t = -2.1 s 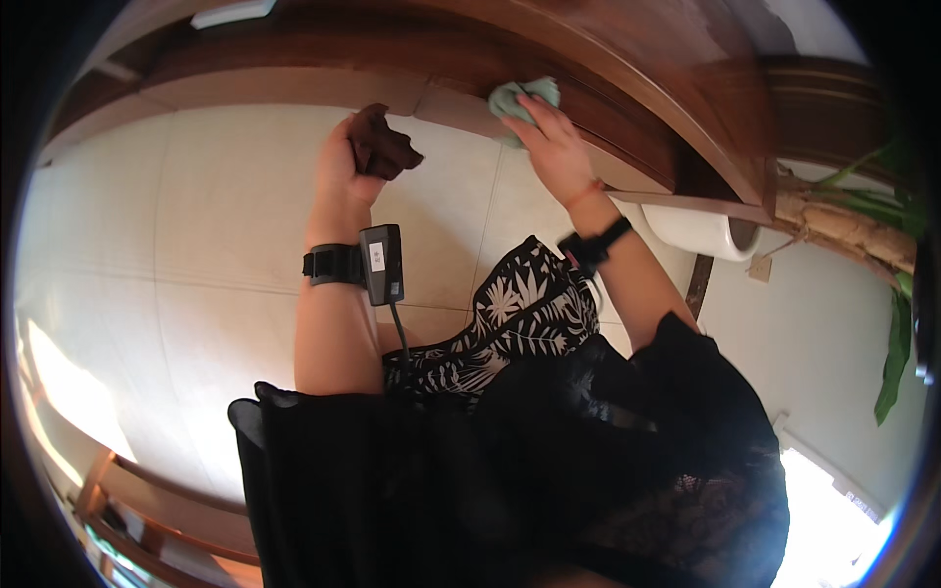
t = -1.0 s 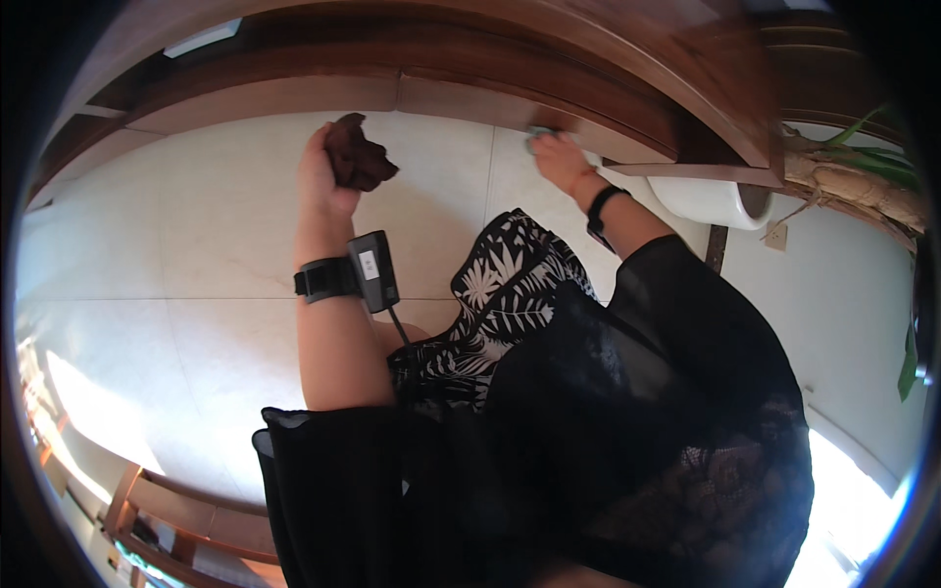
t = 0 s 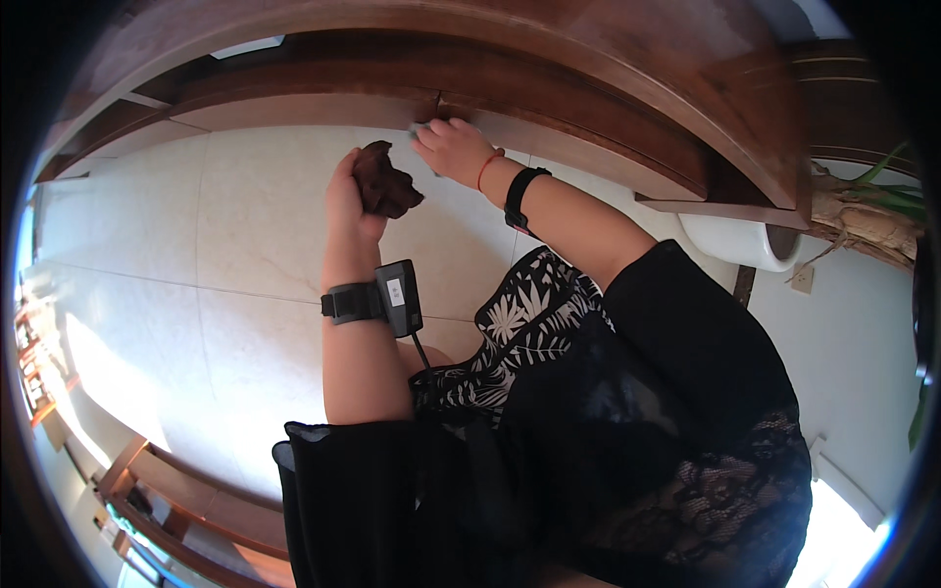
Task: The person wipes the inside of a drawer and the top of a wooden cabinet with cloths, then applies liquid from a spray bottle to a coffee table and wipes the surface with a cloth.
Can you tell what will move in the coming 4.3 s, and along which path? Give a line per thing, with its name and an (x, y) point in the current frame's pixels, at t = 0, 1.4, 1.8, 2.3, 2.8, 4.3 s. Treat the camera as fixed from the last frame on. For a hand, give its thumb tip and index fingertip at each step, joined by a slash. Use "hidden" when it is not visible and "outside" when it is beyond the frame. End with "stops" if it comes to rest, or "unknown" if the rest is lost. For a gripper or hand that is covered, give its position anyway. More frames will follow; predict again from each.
green cloth: (418, 132) (572, 164) (494, 121) (599, 168) (656, 207) (718, 247)
brown cloth: (385, 181) (429, 203) (414, 209) (444, 208) (435, 214) (437, 215)
empty wooden drawer: (576, 150) (587, 171) (596, 199) stops
left hand: (357, 151)/(380, 149) (448, 141)/(447, 147) (428, 150)/(428, 166) (470, 149)/(471, 159) (457, 158)/(457, 171) (457, 159)/(458, 179)
right hand: (431, 149)/(413, 139) (593, 146)/(576, 127) (512, 132)/(493, 97) (614, 164)/(593, 164) (676, 212)/(657, 203) (725, 252)/(725, 243)

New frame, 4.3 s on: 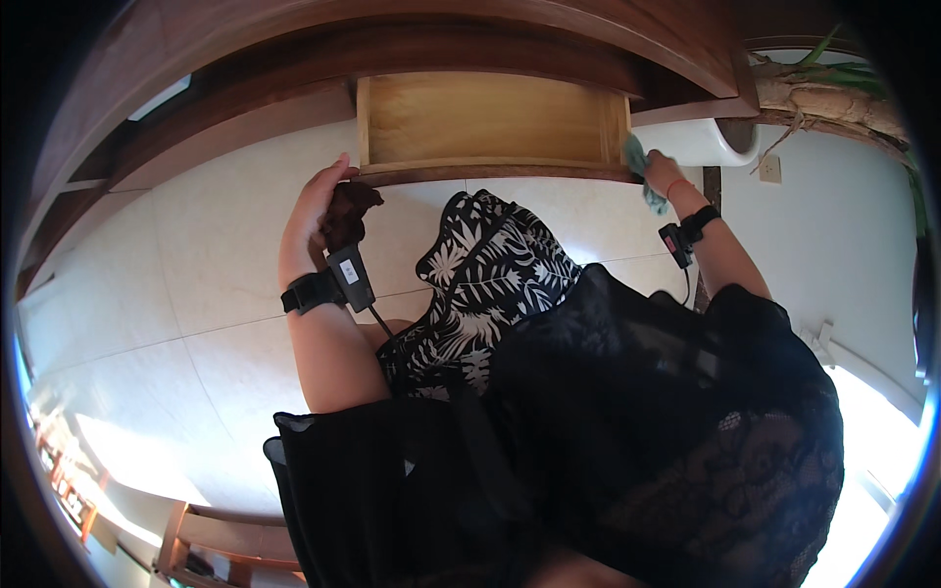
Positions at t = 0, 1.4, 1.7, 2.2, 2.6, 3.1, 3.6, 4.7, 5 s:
green cloth: (640, 165) (444, 107) (460, 94) (382, 77) (320, 73) (329, 62) (347, 76) (267, 42) (370, 69)
brown cloth: (347, 212) (344, 168) (340, 181) (327, 181) (303, 188) (298, 212) (214, 273) (181, 145) (190, 182)
empty wooden drawer: (494, 132) (457, 98) (469, 117) (469, 117) hidden hidden hidden hidden hidden
left hand: (349, 155)/(359, 174) (305, 120)/(328, 127) (307, 143)/(332, 149) (285, 157)/(330, 150) (255, 180)/(291, 159) (261, 205)/(290, 183) (170, 276)/(204, 230) (147, 153)/(163, 132) (159, 185)/(175, 154)
right hand: (647, 167)/(646, 159) (466, 106)/(456, 104) (478, 96)/(473, 88) (401, 65)/(382, 42) (339, 68)/(323, 54) (336, 83)/(329, 42) (367, 84)/(346, 61) (308, 31)/(279, 20) (412, 50)/(380, 45)

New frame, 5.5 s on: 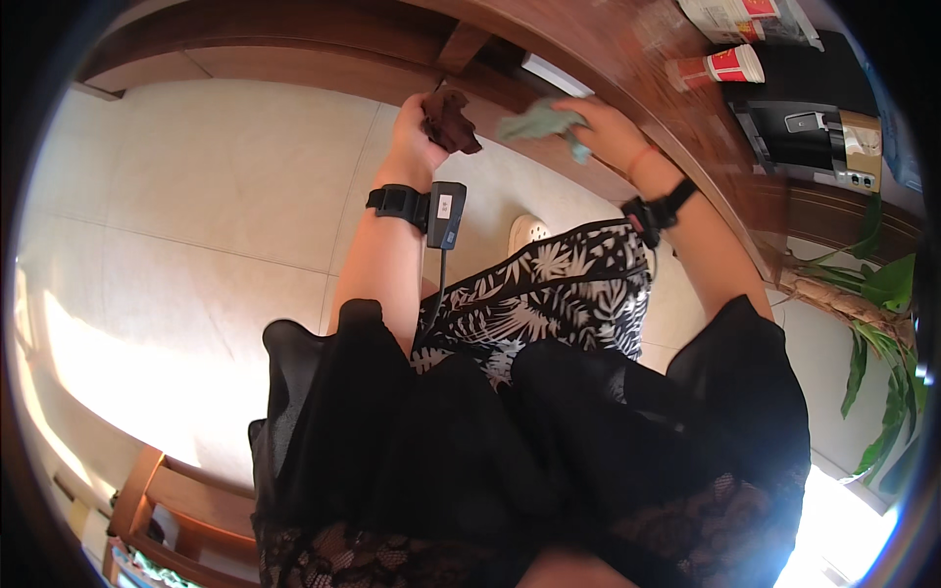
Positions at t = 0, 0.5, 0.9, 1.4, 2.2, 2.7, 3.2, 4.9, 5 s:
green cloth: (544, 125) (491, 133) (615, 208) (544, 159) (583, 166) (627, 161) (602, 187) (557, 168) (549, 165)
brown cloth: (450, 122) (414, 135) (441, 117) (402, 109) (433, 103) (438, 77) (444, 90) (395, 149) (397, 149)
wooden drawer with white boxes: (537, 147) (537, 147) (537, 147) (537, 147) (537, 147) (537, 147) (563, 109) (540, 145) (540, 145)
left hand: (432, 98)/(460, 99) (396, 111)/(421, 114) (432, 105)/(428, 114) (383, 96)/(406, 88) (414, 82)/(439, 80) (438, 44)/(464, 57) (436, 43)/(443, 55) (428, 97)/(417, 113) (426, 98)/(415, 115)
right hand: (574, 129)/(557, 104) (515, 147)/(495, 137) (630, 219)/(626, 206) (551, 169)/(543, 151) (598, 183)/(598, 176) (628, 146)/(648, 119) (606, 166)/(624, 121) (576, 183)/(561, 166) (569, 179)/(554, 162)

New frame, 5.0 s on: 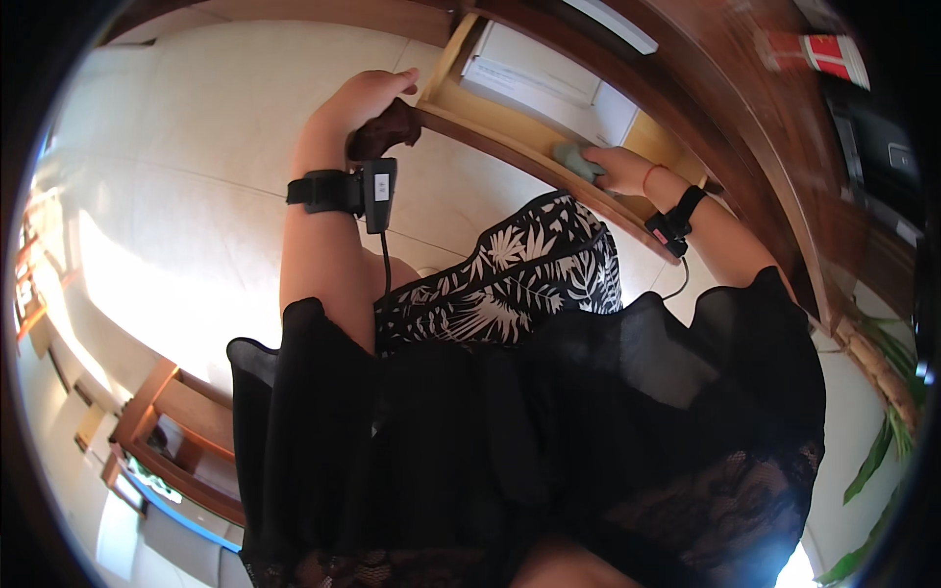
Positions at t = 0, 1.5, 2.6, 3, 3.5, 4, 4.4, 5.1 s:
green cloth: (576, 162) (655, 224) (664, 229) (627, 267) (647, 219) (653, 179) (551, 112) (616, 142)
brown cloth: (385, 129) (387, 133) (384, 146) (387, 142) (408, 96) (424, 62) (387, 96) (320, 136)
wooden drawer with white boxes: (547, 125) (547, 125) (547, 125) (571, 149) (581, 114) (586, 98) (571, 129) (571, 129)
left hand: (416, 72)/(411, 93) (422, 79)/(410, 100) (425, 99)/(414, 132) (433, 95)/(416, 141) (420, 51)/(442, 76) (402, 20)/(446, 22) (372, 52)/(411, 59) (297, 90)/(330, 89)
right hand: (599, 181)/(583, 159) (654, 222)/(651, 220) (673, 220)/(671, 222) (655, 281)/(648, 281) (668, 229)/(659, 220) (672, 183)/(667, 175) (579, 128)/(577, 89) (629, 139)/(627, 123)

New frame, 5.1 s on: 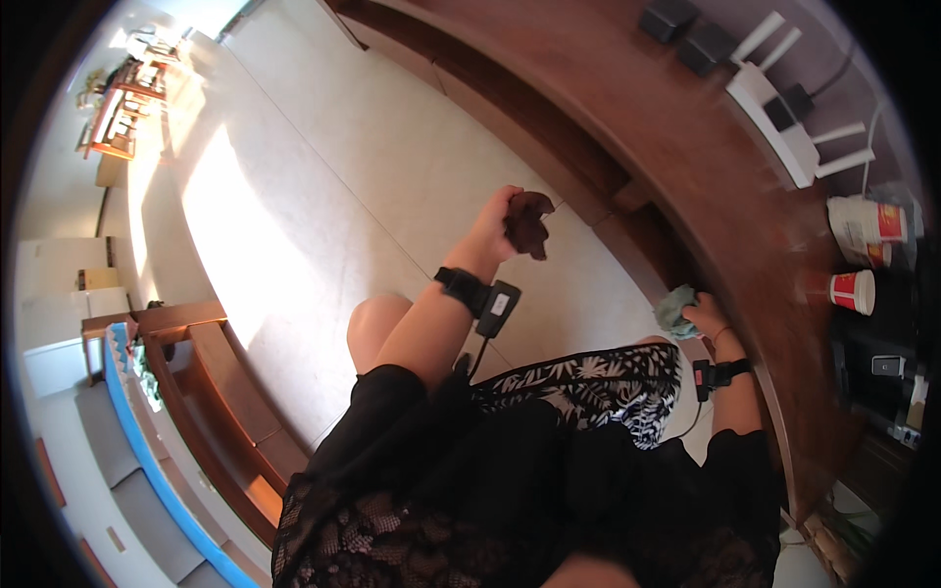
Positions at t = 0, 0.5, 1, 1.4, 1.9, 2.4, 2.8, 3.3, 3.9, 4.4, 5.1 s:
green cloth: (676, 312) (690, 299) (692, 221) (620, 118) (556, 141) (568, 189) (529, 130) (645, 256) (573, 192) (587, 183) (562, 255)
brown cloth: (526, 223) (569, 200) (531, 186) (504, 171) (473, 168) (500, 167) (477, 170) (491, 167) (478, 167) (504, 164) (465, 185)
wooden drawer with plastic bags: (515, 140) (515, 140) (515, 140) (515, 140) (515, 140) (515, 140) (515, 140) (515, 140) (515, 140) (515, 140) (491, 140)
left hand: (527, 186)/(549, 201) (562, 171)/(576, 176) (527, 159)/(546, 168) (496, 143)/(515, 147) (466, 144)/(486, 147) (489, 143)/(505, 148) (473, 143)/(493, 149) (484, 142)/(503, 146) (467, 143)/(485, 147) (497, 136)/(515, 143) (481, 141)/(486, 150)
right hand: (685, 311)/(687, 300) (703, 306)/(703, 286) (699, 225)/(716, 230) (612, 126)/(634, 116) (593, 145)/(591, 131) (595, 192)/(582, 180) (555, 140)/(549, 132) (652, 258)/(649, 253) (586, 214)/(586, 208) (593, 221)/(611, 181) (560, 238)/(565, 230)

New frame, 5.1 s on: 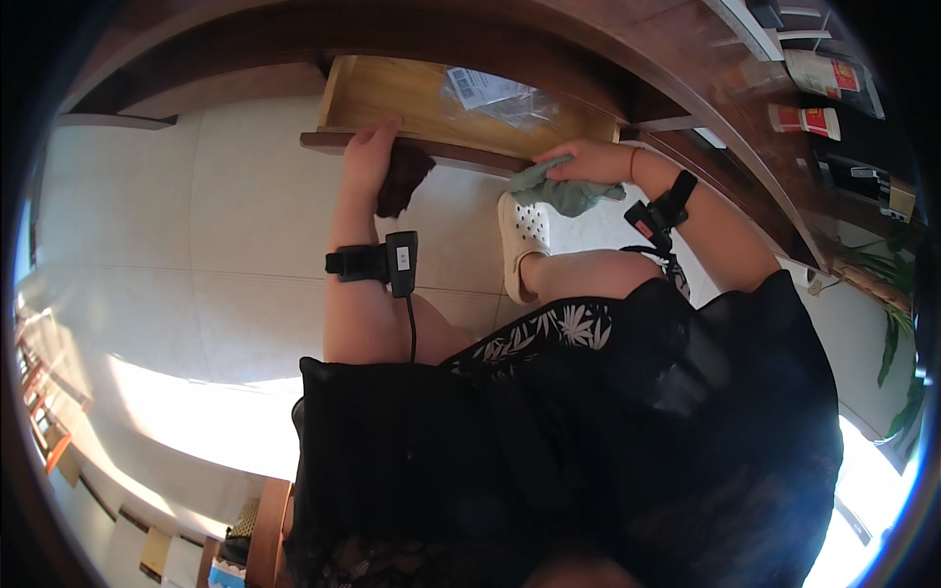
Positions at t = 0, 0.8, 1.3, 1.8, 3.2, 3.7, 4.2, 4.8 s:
green cloth: (559, 188) (551, 156) (387, 94) (490, 148) (378, 130) (501, 161) (586, 194) (543, 128)
brown cloth: (403, 178) (390, 208) (386, 214) (378, 204) (392, 212) (393, 193) (420, 170) (398, 172)
wooden drawer with plastic bags: (470, 125) (401, 135) (401, 135) (401, 135) (401, 135) (469, 117) (491, 108) (474, 83)
left hand: (390, 117)/(395, 122) (370, 162)/(374, 149) (364, 161)/(362, 146) (355, 157)/(359, 143) (378, 166)/(388, 163) (387, 150)/(414, 154) (408, 128)/(426, 115) (366, 142)/(366, 129)
right hand: (551, 174)/(539, 157) (534, 154)/(531, 153) (403, 115)/(390, 109) (521, 154)/(506, 160) (382, 137)/(369, 133) (623, 193)/(622, 193) (606, 192)/(598, 190) (533, 105)/(522, 97)

